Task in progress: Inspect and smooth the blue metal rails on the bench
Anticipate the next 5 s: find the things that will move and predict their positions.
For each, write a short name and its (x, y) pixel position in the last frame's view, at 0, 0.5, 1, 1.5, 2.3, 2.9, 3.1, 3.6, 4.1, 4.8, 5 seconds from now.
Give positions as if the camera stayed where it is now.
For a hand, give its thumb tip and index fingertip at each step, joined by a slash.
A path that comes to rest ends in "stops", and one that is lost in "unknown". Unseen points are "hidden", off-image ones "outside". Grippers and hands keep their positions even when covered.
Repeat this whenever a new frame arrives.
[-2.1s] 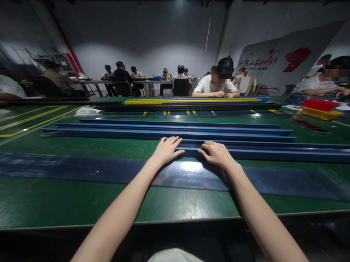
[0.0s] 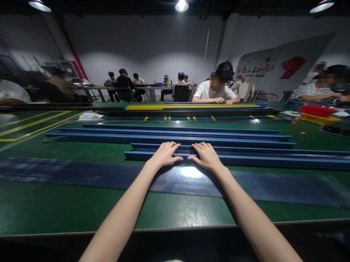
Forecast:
blue metal channel rail: (243, 157) (236, 157) (234, 157) (230, 156) (224, 156) (214, 155) (210, 155) (208, 155) (202, 155) (190, 151) (190, 151)
left hand: (182, 158)/(181, 145) (175, 157)/(175, 144) (182, 158)/(181, 145) (173, 156)/(174, 143) (181, 156)/(181, 144) (170, 155)/(172, 143) (178, 155)/(177, 143) (178, 154)/(181, 144) (182, 155)/(180, 145) (176, 146)/(174, 140) (170, 143)/(168, 137)
right hand: (188, 157)/(191, 146) (199, 156)/(200, 145) (192, 156)/(195, 145) (193, 155)/(193, 144) (189, 156)/(192, 146) (199, 155)/(201, 146) (195, 155)/(198, 145) (200, 155)/(202, 145) (198, 154)/(200, 146) (192, 152)/(195, 140) (193, 152)/(197, 139)

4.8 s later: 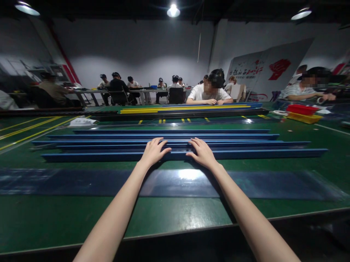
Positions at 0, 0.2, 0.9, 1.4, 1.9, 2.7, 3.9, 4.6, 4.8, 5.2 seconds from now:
blue metal channel rail: (183, 153) (183, 153) (186, 150) (183, 143) (179, 140) stops
blue metal channel rail: (167, 138) (167, 138) (167, 138) (167, 138) (167, 138) (173, 137) (172, 123) (178, 144) (173, 151) (168, 157)
left hand: (169, 149)/(168, 142) (163, 145)/(161, 140) (158, 141)/(156, 142) (156, 136)/(155, 137) (157, 134)/(155, 135) (161, 128)/(161, 128) (165, 119)/(165, 108) (156, 146)/(159, 131) (151, 154)/(155, 138) (146, 163)/(150, 146)
right hand: (186, 153)/(188, 142) (186, 154)/(190, 140) (186, 150)/(191, 141) (183, 144)/(189, 137) (182, 140)/(188, 134) (189, 129)/(191, 129) (192, 120)/(194, 111) (195, 143)/(198, 129) (191, 152)/(196, 138) (185, 161)/(190, 149)

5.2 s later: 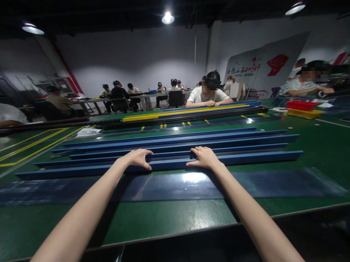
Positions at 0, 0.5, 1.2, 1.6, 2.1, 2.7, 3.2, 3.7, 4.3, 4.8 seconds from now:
blue metal channel rail: (171, 162) (168, 161) (160, 162) (159, 162) (151, 163) (140, 163) (138, 163) (136, 163) (133, 163) (132, 163)
left hand: (150, 169)/(153, 152) (148, 168)/(152, 152) (202, 159)/(196, 149) (199, 153)/(194, 152) (179, 153)/(177, 154) (158, 153)/(160, 153) (184, 151)/(182, 152) (184, 151)/(182, 154) (169, 149)/(167, 153) (190, 149)/(188, 152)
right hand: (187, 165)/(191, 153) (190, 162)/(191, 150) (205, 160)/(206, 148) (204, 160)/(205, 149) (202, 162)/(204, 149) (194, 161)/(201, 151) (190, 161)/(197, 152) (197, 159)/(199, 150) (207, 152)/(209, 151) (202, 153)/(207, 151)

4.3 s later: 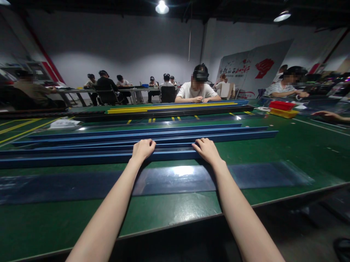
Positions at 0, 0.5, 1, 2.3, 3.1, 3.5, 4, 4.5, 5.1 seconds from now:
left hand: (154, 141)/(152, 146) (176, 141)/(174, 145) (178, 145)/(177, 147) stops
right hand: (193, 145)/(196, 144) (188, 146)/(193, 145) (194, 142)/(195, 147) (215, 148)/(210, 146) (210, 145)/(207, 147) (208, 143)/(206, 145) stops

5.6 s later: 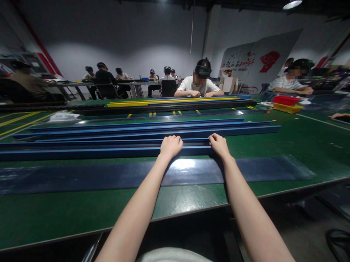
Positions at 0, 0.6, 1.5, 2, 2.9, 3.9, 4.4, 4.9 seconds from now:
clear plastic film strip: (166, 172) (166, 172) (166, 172) (166, 172) (166, 172) (166, 172) (157, 173) (157, 172)
left hand: (180, 140)/(179, 141) (180, 140)/(179, 141) (180, 140)/(179, 142) (180, 140)/(179, 142) (180, 140)/(179, 142) (190, 165)/(190, 159) (191, 164)/(190, 161) (189, 159)/(190, 161)

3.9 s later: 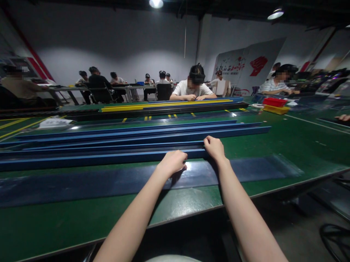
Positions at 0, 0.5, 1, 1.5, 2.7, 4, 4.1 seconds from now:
clear plastic film strip: (153, 178) (152, 177) (152, 177) (152, 175) (140, 159) (136, 152) (135, 152)
left hand: (185, 168)/(185, 162) (186, 167)/(185, 163) (185, 162)/(185, 164) (186, 157)/(187, 158) (181, 142)/(180, 143) (176, 145)/(176, 144) (177, 145)/(177, 143)
right hand: (206, 139)/(204, 143) (206, 140)/(204, 143) (206, 140)/(204, 143) (206, 140)/(204, 143) (187, 141)/(189, 143) (202, 138)/(200, 138) (200, 138)/(198, 138)

